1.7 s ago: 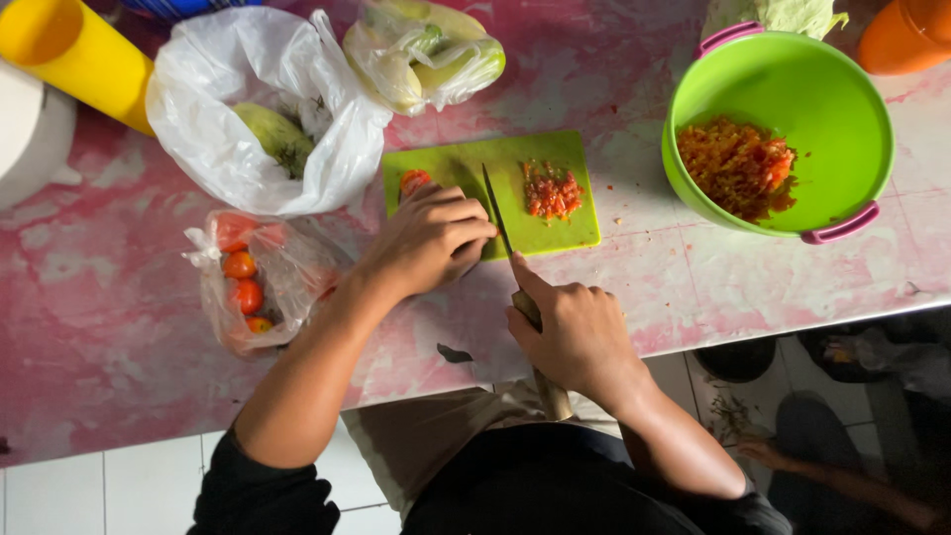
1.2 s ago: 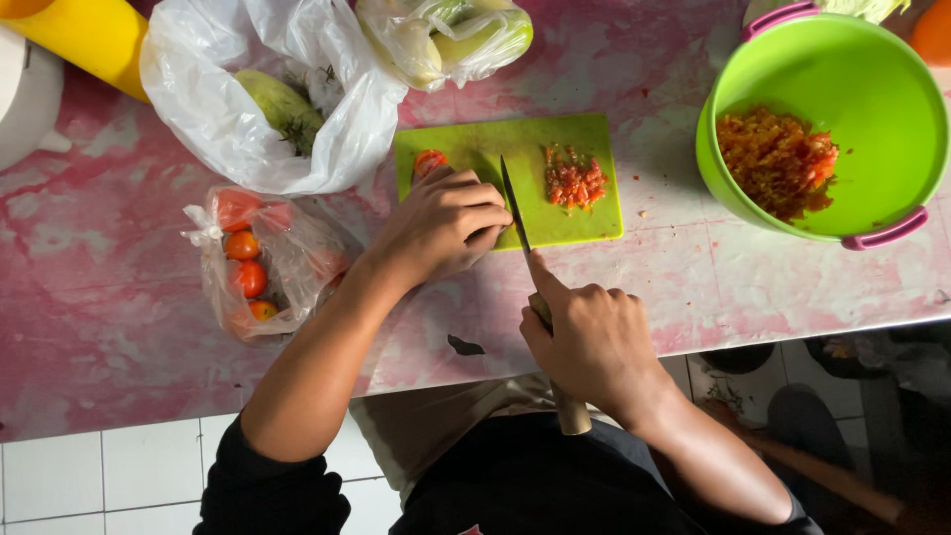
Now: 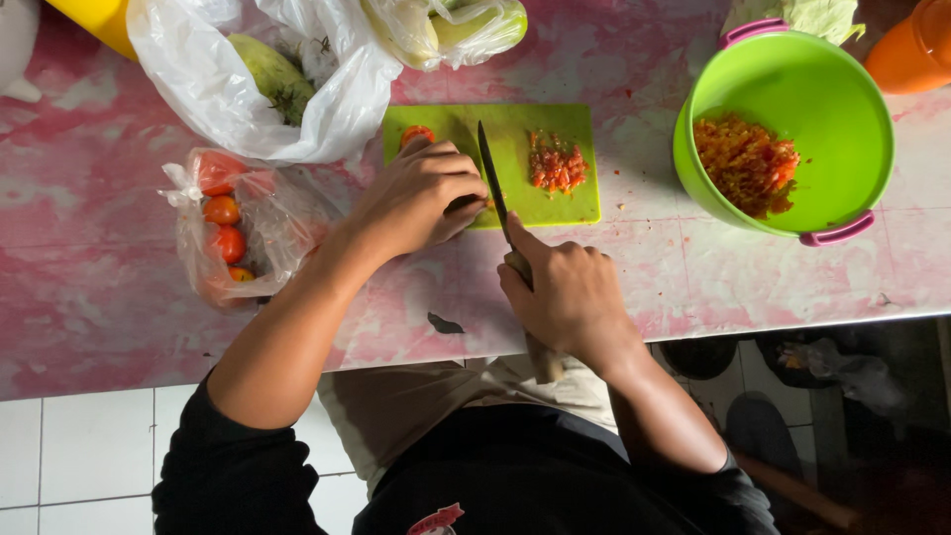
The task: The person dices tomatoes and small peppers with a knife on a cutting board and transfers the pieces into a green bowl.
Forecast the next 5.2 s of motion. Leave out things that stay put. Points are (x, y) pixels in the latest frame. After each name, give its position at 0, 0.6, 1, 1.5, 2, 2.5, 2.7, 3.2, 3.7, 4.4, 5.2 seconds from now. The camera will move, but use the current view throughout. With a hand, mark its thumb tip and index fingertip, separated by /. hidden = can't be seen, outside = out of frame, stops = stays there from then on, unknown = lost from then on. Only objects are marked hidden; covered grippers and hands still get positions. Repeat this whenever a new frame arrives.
knife with wooden handle: (513, 251) (512, 271) (509, 268) (505, 256) (500, 242) (498, 237) (515, 221) (533, 249) (537, 246) (556, 234) (515, 216)
red tomato half: (418, 138) (418, 138) (418, 138) (418, 138) (418, 138) (418, 138) (418, 138) (420, 137) (422, 135) (460, 178) (469, 166)
small orange-red tomato slice: (487, 204) (495, 196) (494, 195) (499, 190) (499, 190) (501, 186) (497, 185) hidden hidden hidden hidden
left hand: (478, 208)/(479, 201) (478, 204)/(479, 196) (479, 204)/(480, 196) (478, 202)/(481, 199) (467, 199)/(482, 193) (468, 201)/(484, 195) (470, 199)/(470, 193) (448, 169)/(445, 160) (438, 170)/(442, 118) (461, 198)/(476, 143) (473, 186)/(457, 164)
right hand: (504, 271)/(509, 214) (499, 295)/(506, 230) (496, 292)/(507, 229) (492, 281)/(501, 225) (487, 261)/(497, 207) (491, 257)/(498, 203) (505, 246)/(519, 193) (527, 272)/(533, 219) (530, 269)/(538, 216) (548, 251)/(566, 205) (512, 247)/(515, 180)

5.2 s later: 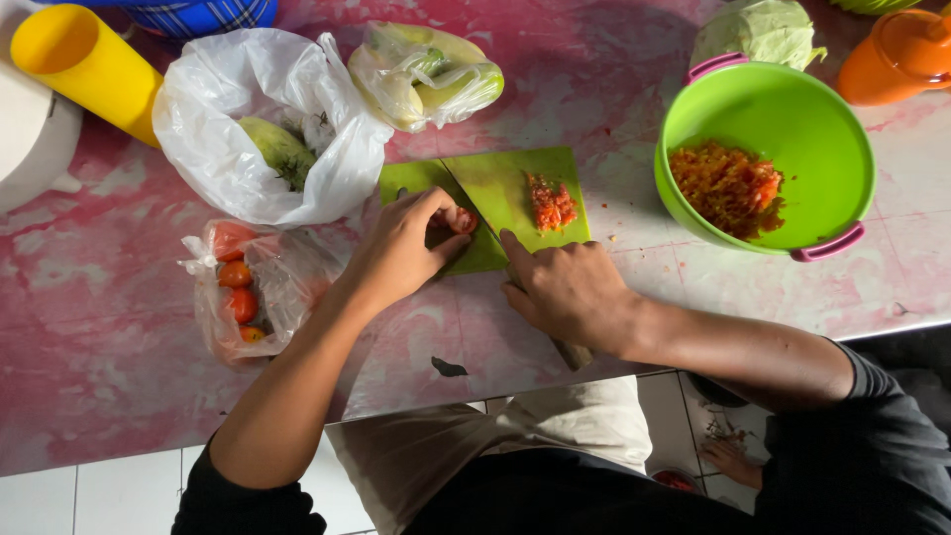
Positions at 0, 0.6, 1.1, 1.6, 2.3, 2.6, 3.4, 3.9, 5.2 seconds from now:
knife with wooden handle: (511, 263) (529, 247) (537, 243) (520, 258) (522, 260) (530, 256) (513, 258) (506, 260) (500, 262)
left hand: (468, 239)/(451, 220) (467, 237)/(469, 189) (500, 257)/(514, 216) (483, 240)/(496, 195) (448, 218)/(459, 177) (445, 232)/(440, 190) (463, 230)/(445, 211) (467, 228)/(451, 203) (472, 236)/(458, 211)
right hand: (510, 293)/(508, 230) (531, 272)/(533, 200) (560, 266)/(537, 193) (542, 287)/(519, 230) (527, 287)/(523, 229) (531, 289)/(529, 235) (515, 286)/(509, 235) (511, 290)/(501, 235) (506, 293)/(496, 234)

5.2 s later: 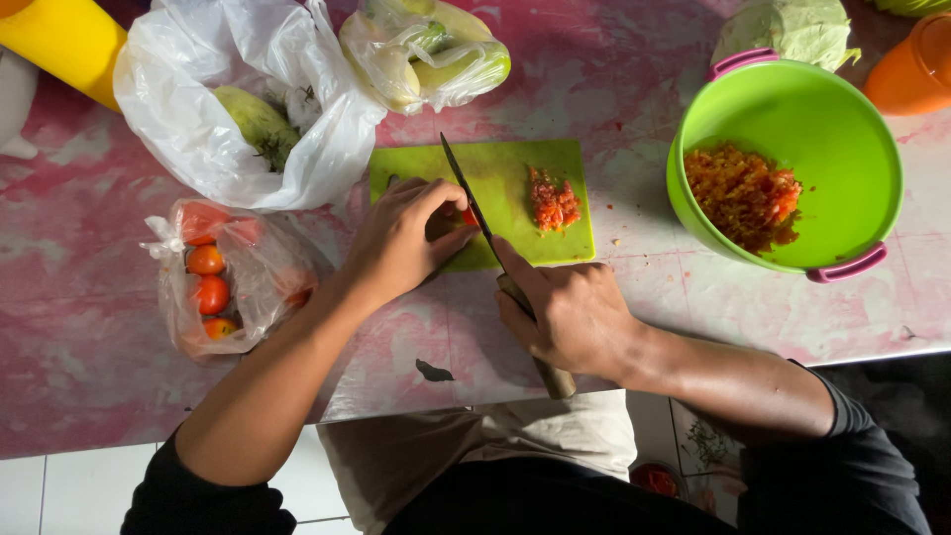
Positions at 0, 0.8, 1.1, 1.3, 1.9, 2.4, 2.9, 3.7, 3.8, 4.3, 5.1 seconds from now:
knife with wooden handle: (502, 266) (504, 272) (502, 269) (502, 269) (502, 271) (503, 264) (503, 269) (503, 278) (504, 281) (492, 263) (530, 290)
left hand: (472, 235)/(459, 207) (476, 236)/(462, 209) (477, 237)/(464, 210) (478, 238)/(463, 211) (476, 238)/(461, 215) (463, 231)/(462, 205) (452, 227)/(457, 214) (456, 240)/(460, 214) (458, 238)/(462, 214) (469, 255)/(460, 227) (476, 229)/(478, 219)
right hand: (507, 299)/(499, 235) (504, 306)/(503, 241) (505, 303)/(502, 239) (504, 304)/(501, 240) (503, 305)/(498, 241) (504, 302)/(503, 236) (504, 300)/(499, 239) (507, 313)/(501, 252) (505, 316)/(497, 256) (494, 290)/(482, 231) (528, 316)/(535, 256)

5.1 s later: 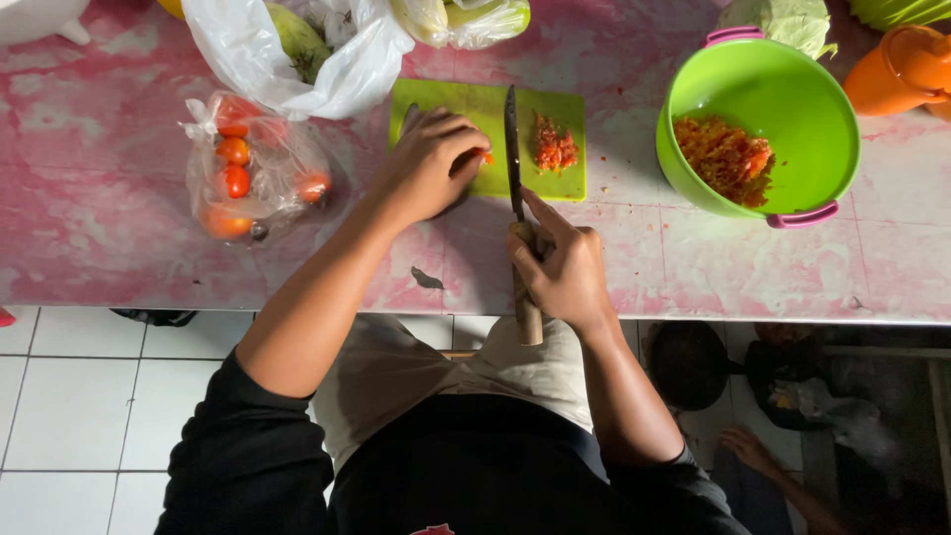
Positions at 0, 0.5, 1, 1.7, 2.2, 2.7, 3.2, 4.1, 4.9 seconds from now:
knife with wooden handle: (520, 217) (516, 216) (519, 222) (514, 223) (515, 221) (516, 223) (508, 218) (496, 223) (498, 217)
red tomato half: (483, 158) (482, 164) (483, 170) (491, 171) (492, 167) (485, 170) (493, 169) stops
left hand: (479, 161)/(482, 151) (484, 158)/(476, 157) (467, 177)/(479, 164) (482, 186)/(483, 170) (486, 182)/(483, 168) (486, 186)/(479, 174) (487, 174)/(487, 165) stops
right hand: (515, 240)/(529, 187) (512, 244)/(522, 191) (514, 247)/(526, 194) (510, 249)/(520, 196) (510, 250)/(522, 194) (509, 252)/(522, 198) (502, 246)/(513, 193) (483, 243)/(497, 194) (488, 240)/(500, 191)

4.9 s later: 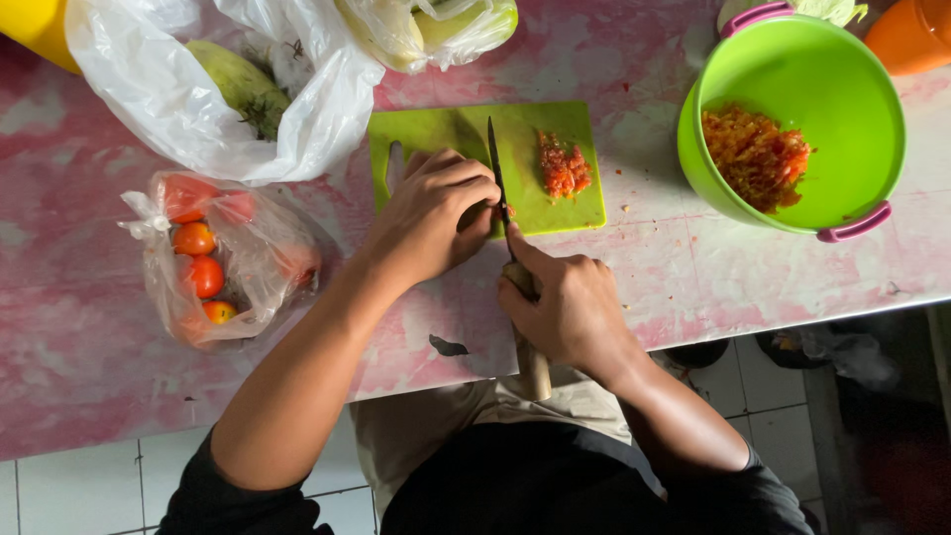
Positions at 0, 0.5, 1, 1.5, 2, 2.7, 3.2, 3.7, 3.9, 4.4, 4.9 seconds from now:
knife with wooden handle: (514, 259) (523, 267) (512, 263) (525, 260) (525, 263) (535, 257) (542, 257) (539, 257) stops
red tomato half: (502, 213) (499, 208) (505, 205) (511, 203) (508, 203) (504, 198) (502, 193) (499, 192) (499, 193) (502, 196) (502, 202)
left hand: (490, 215)/(492, 206) (487, 211)/(489, 198) (487, 212)/(491, 201) (487, 210)/(485, 201) (488, 211)/(490, 203) (491, 208)/(487, 198) (482, 203)/(489, 177) (480, 200)/(485, 178) (481, 201)/(488, 179) (485, 206)/(493, 196) (488, 204)/(498, 195)
right hand: (507, 288)/(510, 227) (514, 290)/(514, 226) (504, 290)/(507, 232) (524, 290)/(526, 226) (522, 291)/(530, 230) (530, 288)/(538, 226) (537, 284)/(548, 225) (536, 286)/(544, 228) stops

